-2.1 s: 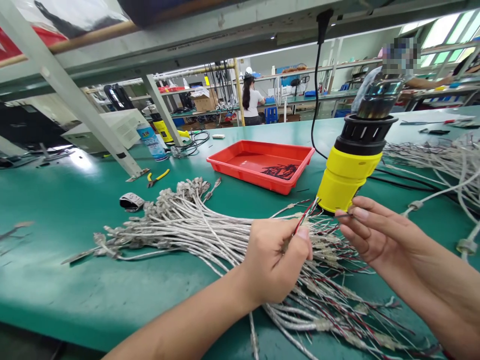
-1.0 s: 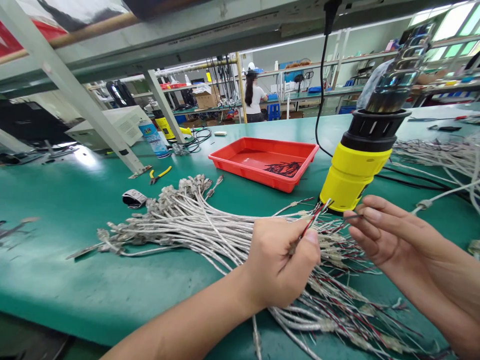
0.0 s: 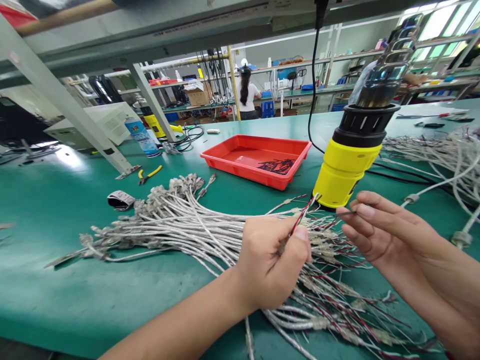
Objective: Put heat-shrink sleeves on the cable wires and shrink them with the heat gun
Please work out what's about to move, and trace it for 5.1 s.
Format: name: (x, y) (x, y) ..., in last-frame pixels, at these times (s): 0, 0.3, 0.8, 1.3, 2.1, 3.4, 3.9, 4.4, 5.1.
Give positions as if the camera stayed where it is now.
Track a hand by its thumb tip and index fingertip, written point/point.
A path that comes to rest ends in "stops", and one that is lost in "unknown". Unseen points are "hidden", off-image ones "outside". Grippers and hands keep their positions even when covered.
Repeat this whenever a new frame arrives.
white braided cable with exposed wires: (288, 237) (289, 238) (293, 242) (302, 268) (310, 254) (312, 241) (316, 251) (311, 228) (323, 236)
black heat-shrink sleeve: (346, 212) (344, 213) (337, 223) (334, 229) (328, 239) (334, 220) (339, 224) (319, 208) (336, 214)
left hand: (308, 227)/(308, 266) (309, 227)/(310, 266) (316, 230)/(308, 270) (315, 214)/(309, 264) (357, 268)/(319, 291) (329, 253)/(315, 269) (332, 267)/(337, 276) (316, 227)/(300, 252) (320, 243)/(324, 261)
right hand: (351, 203)/(354, 197) (350, 206)/(353, 200) (347, 212)/(344, 204) (326, 242)/(324, 223) (336, 252)/(351, 255) (324, 225)/(313, 230) (319, 229)/(333, 272) (325, 220)/(314, 224) (327, 220)/(346, 241)

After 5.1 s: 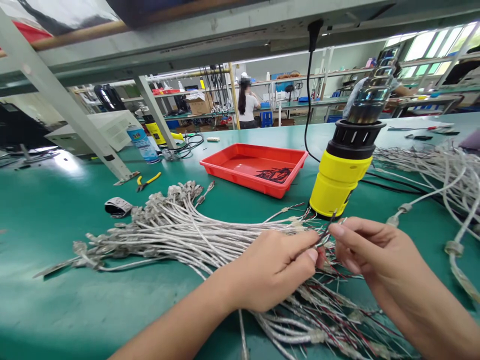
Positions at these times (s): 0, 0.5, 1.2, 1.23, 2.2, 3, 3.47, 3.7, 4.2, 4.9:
white braided cable with exposed wires: (319, 244) (317, 242) (305, 237) (305, 237) (312, 239) (296, 245) (301, 242) (306, 246) (311, 251) (297, 222)
black heat-shrink sleeve: (331, 222) (326, 231) (321, 218) (320, 218) (331, 224) (327, 243) (323, 222) (328, 225) (337, 230) hidden
left hand: (316, 250)/(320, 269) (315, 250)/(322, 269) (318, 238)/(307, 259) (318, 236)/(307, 257) (311, 237)/(301, 256) (312, 261)/(282, 256) (308, 250)/(299, 268) (314, 253)/(300, 268) (315, 260)/(301, 269) (319, 224)/(289, 253)
right hand: (322, 228)/(341, 249) (323, 233)/(343, 249) (338, 222)/(338, 231) (339, 222)/(339, 231) (371, 222)/(329, 249) (306, 272)/(301, 289) (316, 243)/(311, 231) (324, 238)/(317, 232) (314, 240)/(311, 249) (306, 266)/(295, 223)

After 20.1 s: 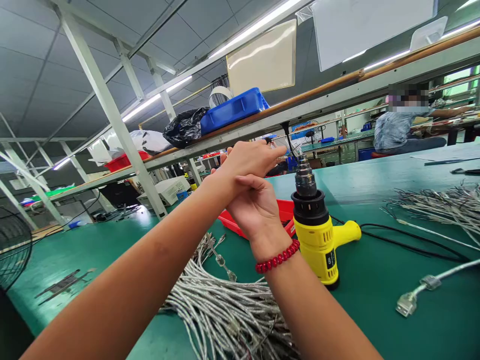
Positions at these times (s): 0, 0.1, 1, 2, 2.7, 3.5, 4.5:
white braided cable with exposed wires: (273, 147) (274, 147) (287, 150) (286, 152) (284, 153) (284, 151) (234, 148)
right hand: (236, 178)/(231, 148) (239, 178)/(235, 147) (249, 170)/(247, 142) (241, 171)/(237, 138) (235, 176)/(231, 142) (232, 175)/(227, 136) (165, 195)/(203, 166)

